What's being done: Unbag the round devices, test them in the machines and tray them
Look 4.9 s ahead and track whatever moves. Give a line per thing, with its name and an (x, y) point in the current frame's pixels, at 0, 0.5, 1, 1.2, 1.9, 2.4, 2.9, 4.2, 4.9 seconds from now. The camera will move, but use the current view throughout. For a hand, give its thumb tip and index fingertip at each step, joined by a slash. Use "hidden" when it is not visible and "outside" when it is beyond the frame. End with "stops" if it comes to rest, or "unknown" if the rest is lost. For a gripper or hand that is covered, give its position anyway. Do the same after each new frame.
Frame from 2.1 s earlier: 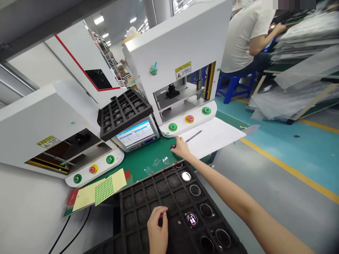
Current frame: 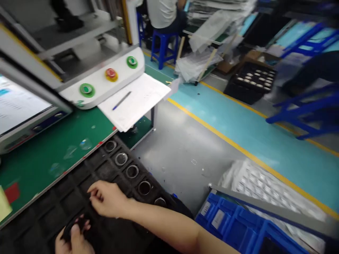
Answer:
round black smartwatch body: (74, 227) outside outside outside outside outside outside outside outside
clear film with blue tab: (56, 169) (56, 169) (56, 169) (56, 169) (56, 169) (56, 169) (56, 169) outside outside
left hand: (75, 224)/(73, 228) outside outside outside outside outside outside outside outside
right hand: (92, 198)/(88, 193) outside outside outside outside outside outside outside outside

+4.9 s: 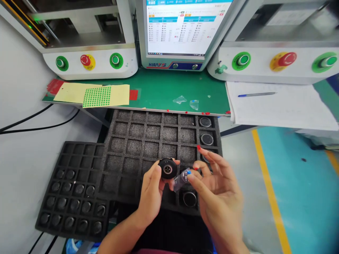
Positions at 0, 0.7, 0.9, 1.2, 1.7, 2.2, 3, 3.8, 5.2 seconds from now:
round black smartwatch body: (168, 169) (171, 171) (171, 171) (170, 171) (170, 173) (196, 151) (179, 156) stops
round black smartwatch body: hidden hidden hidden hidden hidden hidden hidden (85, 195) (128, 168)
clear film with blue tab: (182, 180) (176, 176) (175, 176) (175, 174) (173, 174) hidden hidden hidden hidden
left hand: (161, 163)/(175, 164) (170, 177)/(177, 164) (171, 177)/(176, 165) (170, 173)/(177, 165) (168, 171)/(170, 170) (195, 154)/(199, 153) (73, 180)/(72, 180) (93, 190)/(91, 190) (123, 169)/(130, 163)
right hand: (190, 171)/(206, 155) (184, 174)/(197, 160) (183, 175)/(199, 162) (183, 173)/(197, 159) (203, 165)/(215, 160) (202, 184)/(209, 182) (143, 193)/(140, 189) (147, 195)/(144, 188) (208, 86)/(210, 85)

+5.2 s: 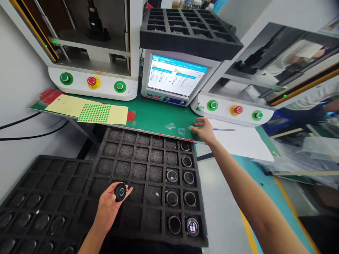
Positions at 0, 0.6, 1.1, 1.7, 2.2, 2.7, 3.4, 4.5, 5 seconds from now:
round black smartwatch body: (121, 191) (141, 197) (157, 203) (153, 219) (159, 235) (157, 232) (164, 225) (156, 208) (161, 213)
left hand: (117, 192)/(122, 185) (136, 198)/(145, 186) (160, 211)/(159, 198) (166, 249)/(158, 204) outside/(164, 209) outside/(165, 207) outside/(166, 203) (157, 207)/(164, 210) (165, 218)/(171, 217)
right hand: (192, 119)/(194, 119) (162, 188)/(167, 180) (162, 205)/(175, 186) (167, 203)/(179, 190) (171, 208)/(190, 197) (172, 209)/(191, 194) (167, 227)/(170, 196) (170, 205)/(175, 191) (166, 209)/(169, 195)

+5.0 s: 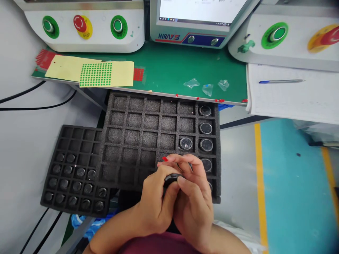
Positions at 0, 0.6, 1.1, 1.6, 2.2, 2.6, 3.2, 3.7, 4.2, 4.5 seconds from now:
round black smartwatch body: (172, 179) (181, 186) (172, 182) (187, 177) (185, 179) (189, 182) (191, 174) (162, 78) (165, 80) (165, 80)
round black smartwatch body: (71, 158) (71, 158) (71, 158) (71, 158) (71, 158) (71, 158) (71, 158) (71, 158) (66, 162) (62, 165)
left hand: (177, 184)/(184, 183) (182, 188)/(191, 189) (171, 167)/(177, 180) (180, 160)/(191, 175) (188, 182)/(198, 184) (191, 181)/(198, 184) (184, 157)/(200, 174) (166, 74)/(165, 70) (65, 137)/(67, 136) (67, 158)/(66, 158)
right hand: (178, 176)/(183, 162) (202, 173)/(193, 167) (209, 165)/(222, 161) (219, 163)/(223, 151) (194, 172)/(205, 163) (196, 166)/(193, 157) (216, 155)/(223, 154) (184, 142)/(190, 143) (177, 146)/(189, 147) (173, 147)/(188, 147)

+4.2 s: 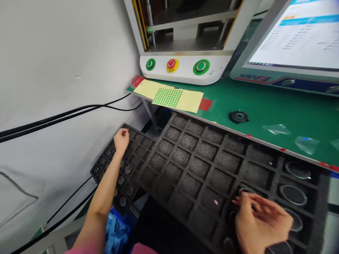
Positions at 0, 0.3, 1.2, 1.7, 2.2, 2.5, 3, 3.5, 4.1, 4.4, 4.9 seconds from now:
round black smartwatch body: (120, 149) (117, 149) (232, 202) (229, 190) (242, 207) (253, 221) (251, 232) (251, 232) (256, 239) (255, 236) (233, 212)
clear film with blue tab: hidden hidden (237, 204) outside outside stops
left hand: (130, 131)/(131, 131) (121, 146)/(119, 145) (238, 200)/(242, 196) (237, 190)/(238, 185) (260, 211)/(258, 201) (271, 225)/(250, 215) outside/(289, 220) outside/(287, 220) outside/(310, 232) outside/(305, 225) (261, 217)/(256, 225)
right hand: (238, 189)/(255, 200) (232, 188)/(253, 199) (249, 203)/(304, 210) outside outside (283, 234)/(317, 198) (289, 229)/(277, 204) outside/(315, 252) outside/(307, 243) outside/(277, 211) (281, 225)/(258, 201)

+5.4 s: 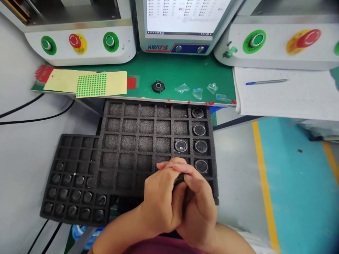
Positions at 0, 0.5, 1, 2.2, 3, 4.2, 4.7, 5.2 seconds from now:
round black smartwatch body: (158, 86) (158, 86) (158, 86) (158, 86) (154, 79) (151, 82) stops
round black smartwatch body: (179, 179) (191, 186) (181, 191) (157, 165) (196, 85) (188, 79) stops
left hand: (182, 183)/(192, 175) (198, 192)/(206, 184) (179, 170)/(193, 190) (181, 143)/(187, 167) (168, 76)/(162, 75) (99, 6)/(94, 10) unknown
right hand: (184, 174)/(172, 172) (203, 173)/(190, 173) (181, 208)/(219, 172) unknown

